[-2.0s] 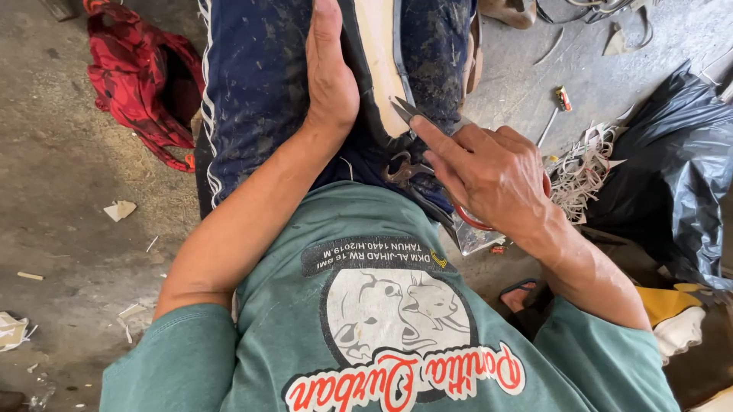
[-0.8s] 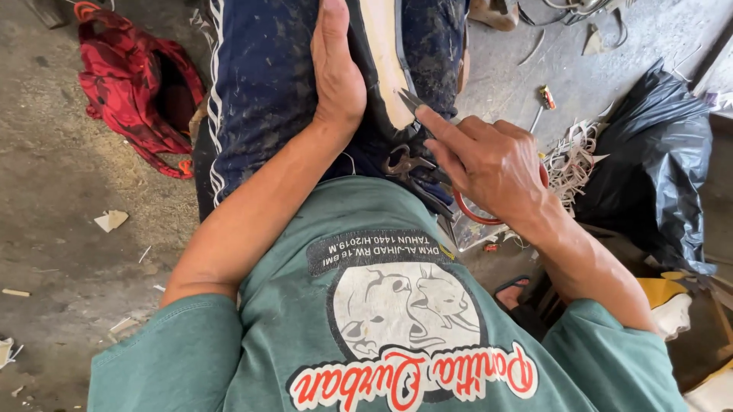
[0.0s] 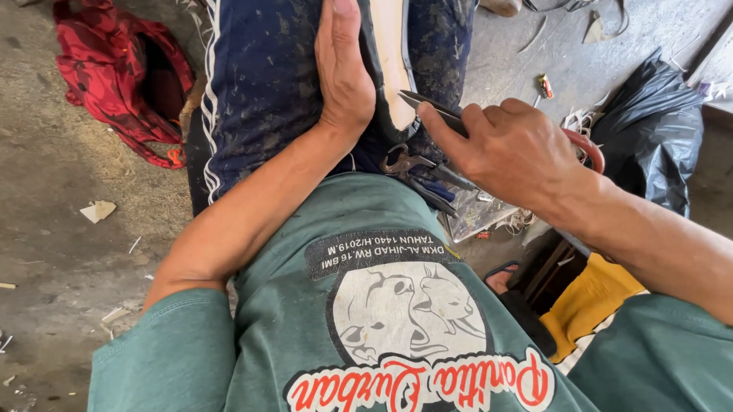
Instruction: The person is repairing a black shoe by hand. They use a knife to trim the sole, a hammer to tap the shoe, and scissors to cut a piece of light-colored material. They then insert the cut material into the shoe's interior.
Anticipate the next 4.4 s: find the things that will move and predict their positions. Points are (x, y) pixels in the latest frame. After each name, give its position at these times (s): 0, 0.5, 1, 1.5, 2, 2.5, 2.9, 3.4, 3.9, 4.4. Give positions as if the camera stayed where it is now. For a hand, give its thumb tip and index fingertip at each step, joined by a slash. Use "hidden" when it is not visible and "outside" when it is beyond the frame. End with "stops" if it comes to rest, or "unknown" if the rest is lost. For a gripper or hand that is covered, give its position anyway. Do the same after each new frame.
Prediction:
black shoe on wooden last: (389, 46) (391, 45) (382, 8) (380, 34) stops
red-handled scissors: (493, 135) (457, 155) (436, 122) outside outside outside outside (459, 102) stops
left hand: (343, 9)/outside (334, 3)/outside (348, 1)/outside outside unknown
right hand: (474, 122)/(429, 107) (426, 137)/(443, 95) (414, 94)/(426, 75) outside outside outside outside (458, 37)/(451, 61) (457, 32)/(451, 55) (462, 32)/(455, 59)

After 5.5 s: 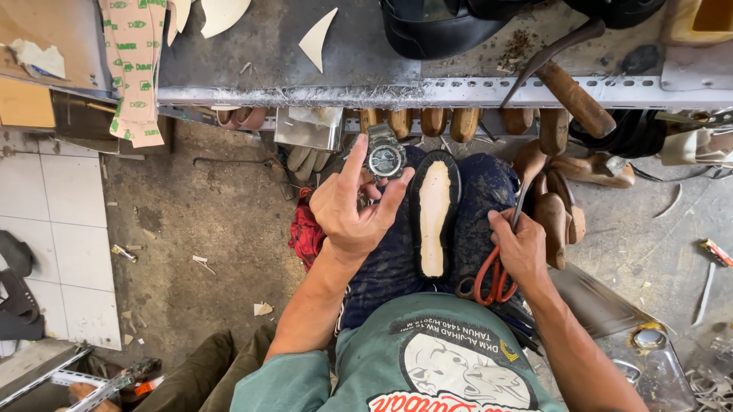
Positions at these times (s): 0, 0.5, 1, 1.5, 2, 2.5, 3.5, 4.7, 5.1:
black shoe on wooden last: (434, 215) (434, 215) (434, 215) (434, 215) (434, 215) (434, 215) (434, 215) (420, 231) (420, 228)
red-handled scissors: (503, 257) (502, 257) (496, 254) (495, 255) (498, 260) (725, 136) outside stops
digital wristwatch: (385, 159) (388, 157) (385, 28) outside outside outside hidden hidden hidden
wooden-handled cobbler's hammer: (564, 86) (564, 86) (564, 86) (564, 86) (564, 86) (564, 86) (556, 79) (540, 260) (558, 244)
right hand: (492, 213)/(492, 228) (492, 214)/(492, 229) (492, 211)/(496, 231) (490, 214)/(496, 233) (490, 219)/(495, 234) outside (575, 77)/(590, 58) (511, 259)/(519, 251) (515, 247)/(524, 248)

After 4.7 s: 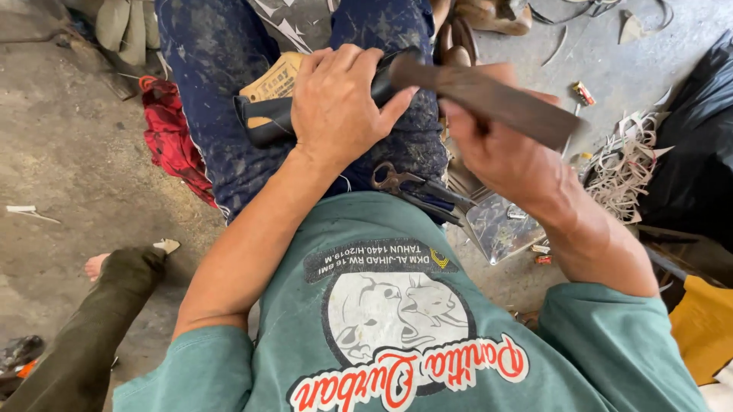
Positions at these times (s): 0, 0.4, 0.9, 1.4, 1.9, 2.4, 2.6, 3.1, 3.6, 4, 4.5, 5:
black shoe on wooden last: (321, 101) (319, 95) (329, 97) (353, 138) (318, 80) (325, 88) (308, 85) (272, 84) (299, 105) (305, 120) (308, 121) (311, 107)
wooden-handled cobbler's hammer: (487, 101) (504, 75) (509, 49) (518, 75) (504, 89) outside outside outside stops
left hand: (412, 92)/(375, 57) (409, 87)/(374, 57) (418, 89)/(382, 58) (347, 162)/(328, 112) (309, 118)/(281, 84) (323, 160)/(305, 131) (343, 146)/(342, 144) (206, 81)/(280, 42) (220, 92)/(308, 64) (219, 101)/(327, 69) (226, 98)/(336, 69) (237, 86)/(330, 65)
right hand: (452, 105)/(460, 93) (453, 90)/(461, 92) (493, 56)/(488, 69) (496, 75)/(496, 94) (465, 92)/(465, 87) outside/(464, 7) outside (370, 41)/(376, 5) (376, 42)/(379, 11) stops

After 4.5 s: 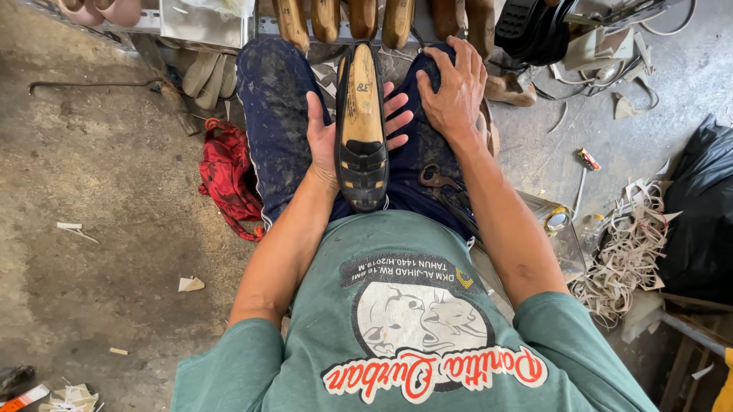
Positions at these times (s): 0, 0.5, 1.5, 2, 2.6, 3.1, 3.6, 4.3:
black shoe on wooden last: (362, 128) (364, 120) (357, 98) (344, 133) (339, 118) (332, 113) (315, 118) (261, 96)
left hand: (307, 96)/(391, 86) (314, 93)/(385, 85) (297, 104)/(355, 78) (317, 139)/(371, 120) (301, 117)/(365, 106) (304, 102)/(351, 97) (253, 113)/(263, 79) (274, 118)/(237, 68)
right hand: (422, 72)/(428, 50) (422, 71)/(427, 49) (424, 69)/(430, 50) (421, 69)/(424, 48) (418, 67)/(423, 49) (450, 88)/(448, 75) (467, 207)/(467, 205) (451, 229)/(449, 217)

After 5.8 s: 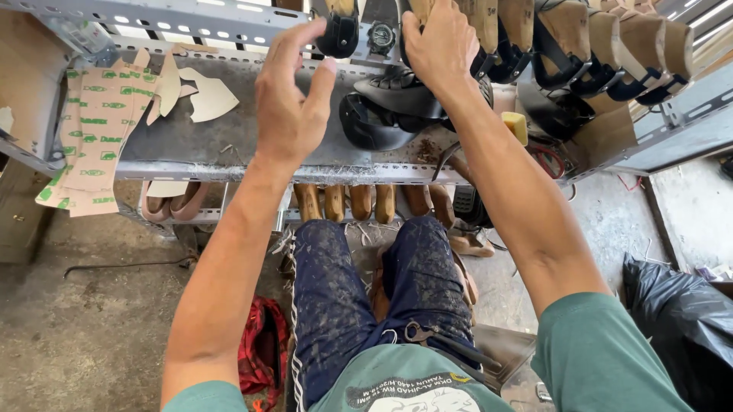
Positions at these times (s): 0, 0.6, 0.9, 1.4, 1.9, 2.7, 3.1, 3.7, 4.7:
black shoe on wooden last: (338, 23) (341, 0) outside (359, 2) hidden hidden hidden hidden hidden
black leather shoe upper: (395, 94) (395, 94) (395, 94) (395, 94) (395, 94) hidden hidden (399, 160) (404, 272)
left hand: (329, 60)/(322, 24) (356, 6)/outside (351, 8)/outside (363, 6)/outside (317, 86)/(281, 57) (314, 243)/(311, 226) (356, 263)/(356, 248) (381, 177)/(358, 183) (445, 287)/(441, 268)
right hand: (415, 14)/(434, 15) (404, 51)/(413, 6) (424, 72)/(433, 34) (417, 72)/(424, 36) (432, 160)/(433, 141) (441, 152)/(442, 144) unknown

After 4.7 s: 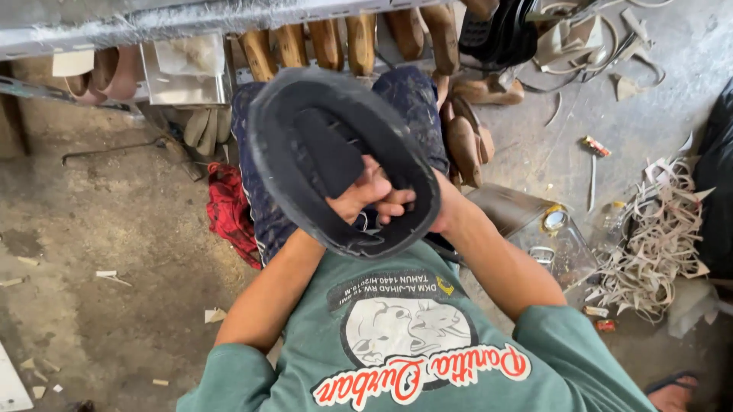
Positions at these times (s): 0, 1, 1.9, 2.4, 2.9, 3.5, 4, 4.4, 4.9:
black leather shoe upper: (341, 160) (279, 285) (269, 263) (262, 243) (248, 236) (251, 244) (264, 278) (279, 264) (274, 268)
left hand: (392, 177)/(392, 150) (357, 226)/(354, 231) (347, 222)/(342, 245) (358, 231)/(341, 240) (338, 222)/(331, 242) (338, 233)/(330, 244) (358, 226)/(335, 234) (339, 206)/(333, 221) (336, 205)/(332, 221)
right hand: (415, 155)/(390, 176) (358, 214)/(353, 207) (363, 221)/(356, 216) (358, 217)/(348, 209) (371, 213)/(364, 209) (358, 215)/(349, 198) (338, 214)/(337, 196) (345, 209)/(345, 196) (349, 198)/(348, 189)

